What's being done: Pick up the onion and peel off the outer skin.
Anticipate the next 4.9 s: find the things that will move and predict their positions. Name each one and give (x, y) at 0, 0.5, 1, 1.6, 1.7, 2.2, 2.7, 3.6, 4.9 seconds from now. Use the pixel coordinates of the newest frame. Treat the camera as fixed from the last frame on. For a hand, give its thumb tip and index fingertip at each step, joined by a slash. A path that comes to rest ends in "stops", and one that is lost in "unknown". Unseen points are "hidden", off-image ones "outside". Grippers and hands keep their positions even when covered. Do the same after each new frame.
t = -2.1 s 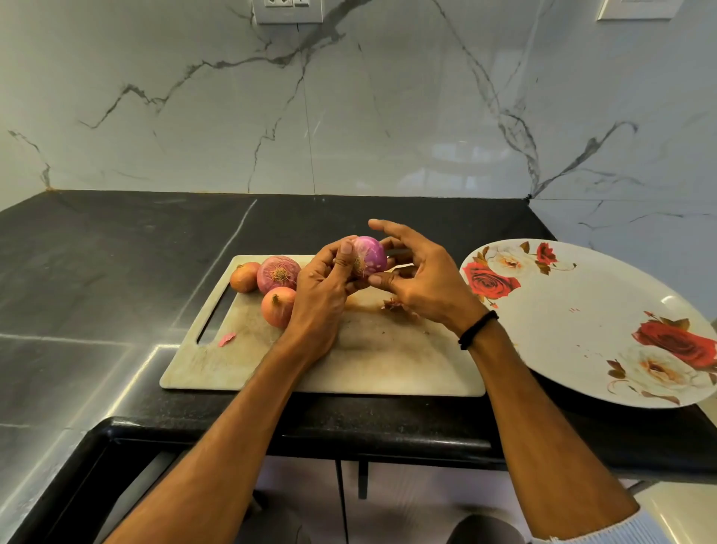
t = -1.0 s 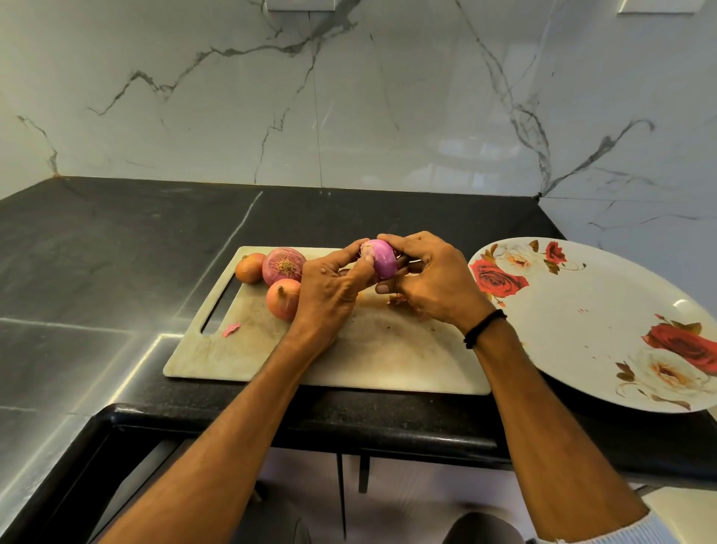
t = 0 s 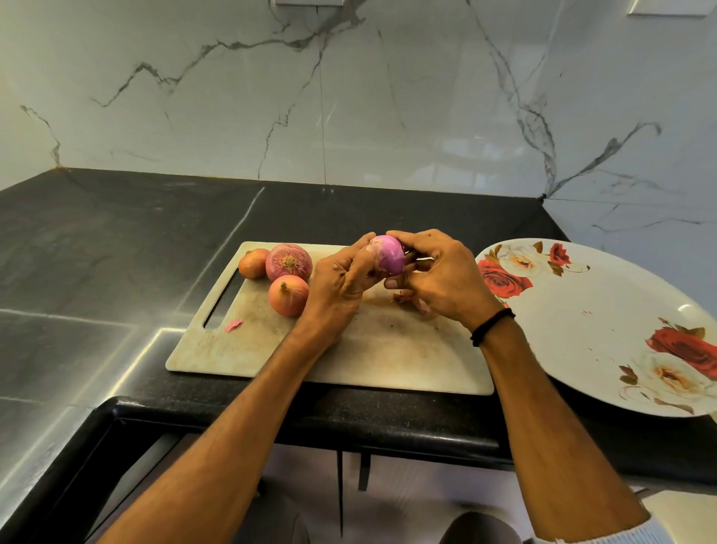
left hand: (372, 248)/(380, 234) (378, 247)/(374, 235) (382, 251)/(381, 243) (377, 250)/(381, 245) (374, 252)/(379, 247) (372, 247)/(377, 243) (354, 238)/(366, 261) (357, 246)/(359, 244) (366, 260)/(368, 254)
right hand: (388, 276)/(391, 231) (396, 277)/(388, 237) (394, 282)/(387, 240) (390, 278)/(389, 237) (390, 276)/(390, 237) (399, 266)/(403, 231) stops

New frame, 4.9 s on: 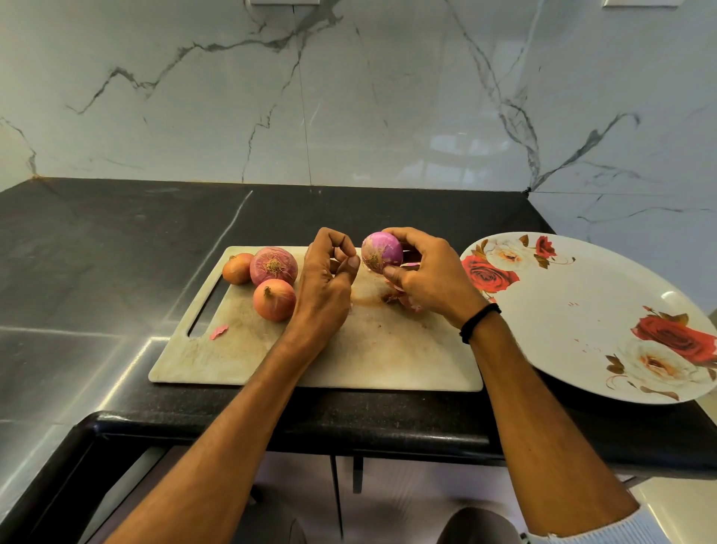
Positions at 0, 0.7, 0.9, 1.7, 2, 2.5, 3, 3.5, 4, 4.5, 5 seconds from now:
partly peeled purple onion: (382, 251) (382, 252) (381, 252) (379, 248) (380, 247) (376, 254) (376, 243) (367, 239) stops
left hand: (351, 260)/(353, 254) (371, 255)/(367, 238) (371, 253)/(370, 241) (367, 252)/(363, 244) (364, 252)/(357, 239) (362, 255)/(354, 248) (357, 243)/(360, 224) (364, 247)/(349, 213) (366, 250)/(357, 221) stops
right hand: (382, 268)/(384, 231) (377, 266)/(380, 235) (377, 267)/(378, 236) (377, 265)/(379, 233) (373, 265)/(382, 231) (370, 273)/(377, 238) (387, 252)/(387, 225) (364, 262)/(382, 227) (368, 259)/(379, 237) stops

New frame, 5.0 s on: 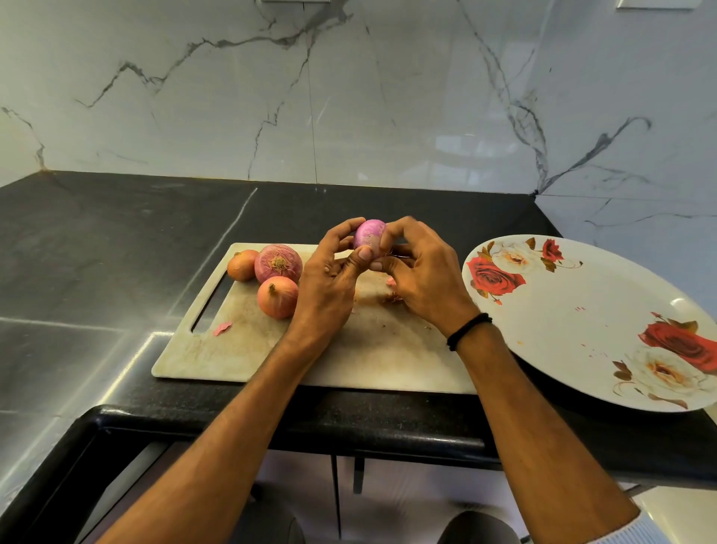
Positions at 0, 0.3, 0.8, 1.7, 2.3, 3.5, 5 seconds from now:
left hand: (369, 248)/(360, 220) (370, 248)/(361, 221) (364, 243)/(360, 221) (365, 242)/(362, 221) (352, 240)/(354, 221) (339, 236)/(355, 227) (362, 246)/(357, 223)
right hand: (377, 255)/(384, 241) (373, 258)/(384, 223) (371, 256)/(384, 227) (368, 256)/(383, 226) (378, 243)/(395, 237) (366, 258)/(387, 240) (369, 260)/(377, 238)

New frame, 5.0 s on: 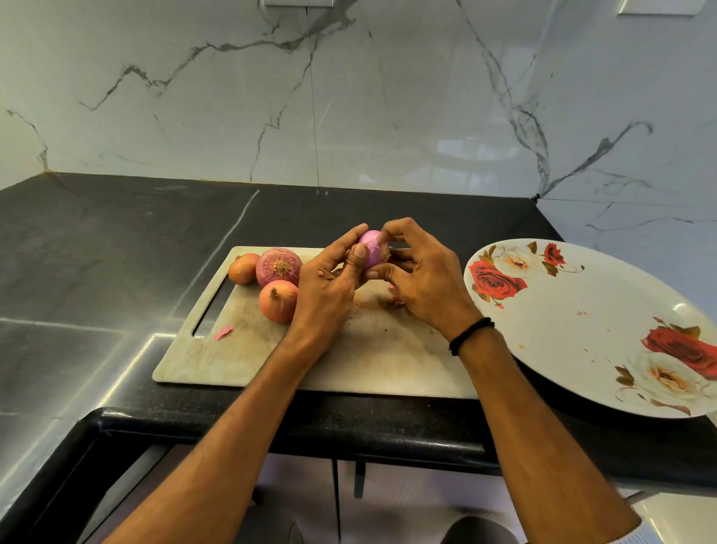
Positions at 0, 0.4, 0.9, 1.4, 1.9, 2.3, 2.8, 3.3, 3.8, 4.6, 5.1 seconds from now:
right hand: (371, 264)/(379, 242) (373, 263)/(383, 248) (372, 263)/(382, 247) (374, 260)/(388, 253) (374, 256)/(383, 226) (376, 257)/(383, 245) (377, 259)/(382, 256) (373, 258)/(380, 249) (374, 257)/(382, 240) (388, 242)/(390, 238) (390, 246)/(386, 247)

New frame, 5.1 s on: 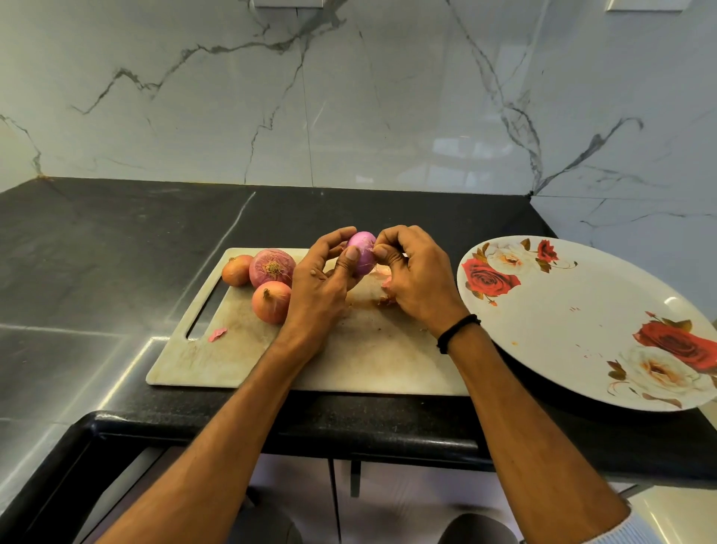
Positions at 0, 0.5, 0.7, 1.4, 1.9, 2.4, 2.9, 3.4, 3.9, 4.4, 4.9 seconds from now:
partly peeled purple onion: (361, 252) (362, 251) (365, 251) (376, 256) (367, 250) (373, 252) (368, 251) (367, 251) (362, 252) (367, 254) (360, 251)
left hand: (354, 250)/(353, 230) (354, 250)/(352, 231) (359, 250)/(355, 230) (377, 261)/(365, 231) (373, 261)/(355, 226) (376, 265)/(363, 229) (368, 257)/(356, 230) (361, 252)/(362, 232) (348, 246)/(362, 241) (354, 247)/(366, 242) (337, 241)/(358, 244)
right hand: (383, 245)/(379, 246) (378, 241)/(379, 229) (380, 238)/(389, 237) (395, 233)/(395, 238) (383, 236)/(385, 224) (394, 225)/(393, 225) (395, 234)/(391, 229) (398, 236)/(395, 238) (368, 247)/(369, 229) (387, 237)/(386, 238) (406, 233)/(404, 227)

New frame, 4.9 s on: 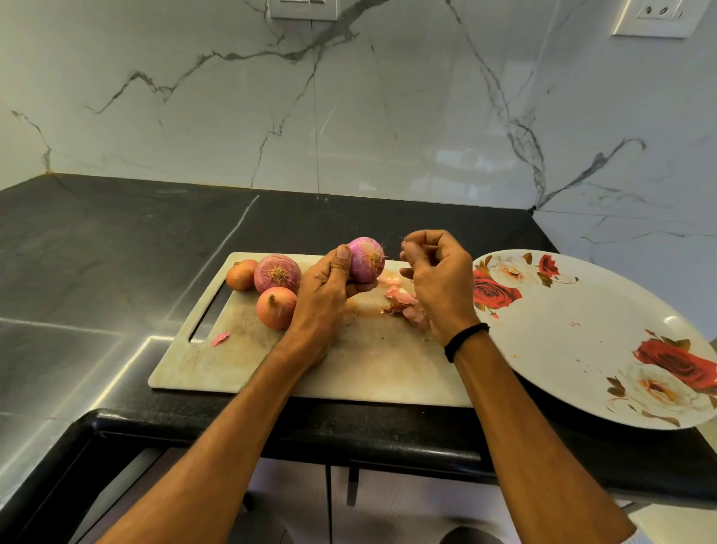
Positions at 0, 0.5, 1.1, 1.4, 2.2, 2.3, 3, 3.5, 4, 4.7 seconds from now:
left hand: (344, 249)/(364, 252) (343, 243)/(367, 249) (338, 243)/(367, 253) (339, 243)/(369, 255) (331, 241)/(362, 255) (332, 242)/(363, 254) (335, 246)/(359, 254) stops
right hand: (412, 243)/(410, 238) (387, 250)/(399, 257) (357, 290)/(373, 245) (362, 282)/(373, 243) (360, 274)/(378, 241) (369, 259)/(380, 233) (394, 246)/(393, 245) (374, 268)/(380, 237) (366, 274)/(376, 254) (366, 268)/(375, 246)

